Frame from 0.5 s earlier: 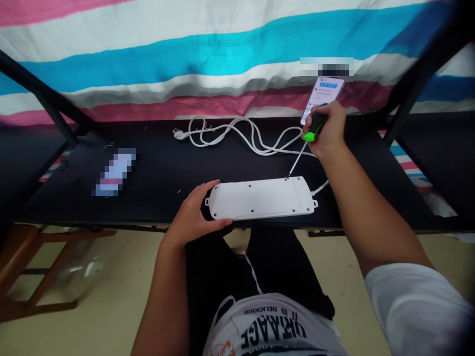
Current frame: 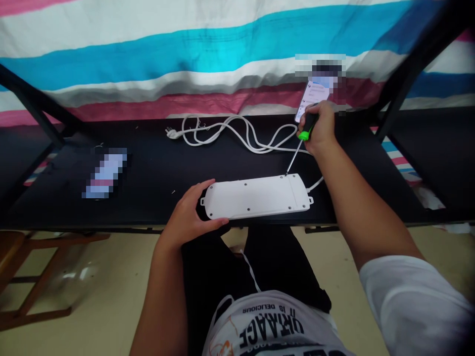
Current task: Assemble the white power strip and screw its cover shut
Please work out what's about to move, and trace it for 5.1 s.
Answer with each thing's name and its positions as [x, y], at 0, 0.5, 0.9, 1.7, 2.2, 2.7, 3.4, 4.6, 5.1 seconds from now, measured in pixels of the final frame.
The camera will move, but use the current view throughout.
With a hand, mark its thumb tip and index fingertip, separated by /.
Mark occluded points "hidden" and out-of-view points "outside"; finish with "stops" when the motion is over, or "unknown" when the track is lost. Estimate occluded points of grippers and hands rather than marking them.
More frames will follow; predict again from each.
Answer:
white power strip: [257, 197] [256, 196] [262, 196] [264, 207] stops
green and black screwdriver: [304, 136] [286, 134] [270, 132] [223, 135] [369, 174] [387, 188] [385, 190] [271, 169] [285, 164]
left hand: [226, 219]/[215, 181] [226, 219]/[214, 181] [229, 220]/[218, 182] [244, 238]/[219, 197] [238, 232]/[228, 193] stops

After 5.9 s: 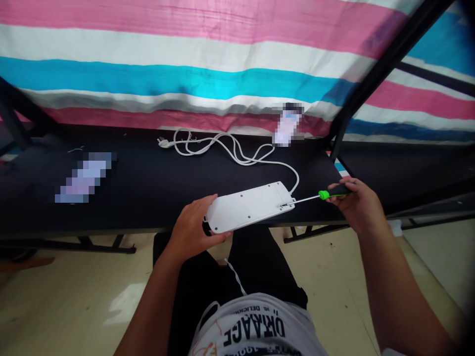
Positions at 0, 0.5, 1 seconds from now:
green and black screwdriver: [324, 195] [319, 198] [334, 196]
right hand: [344, 185]/[343, 183] [339, 190]/[338, 188] [354, 187]/[354, 185]

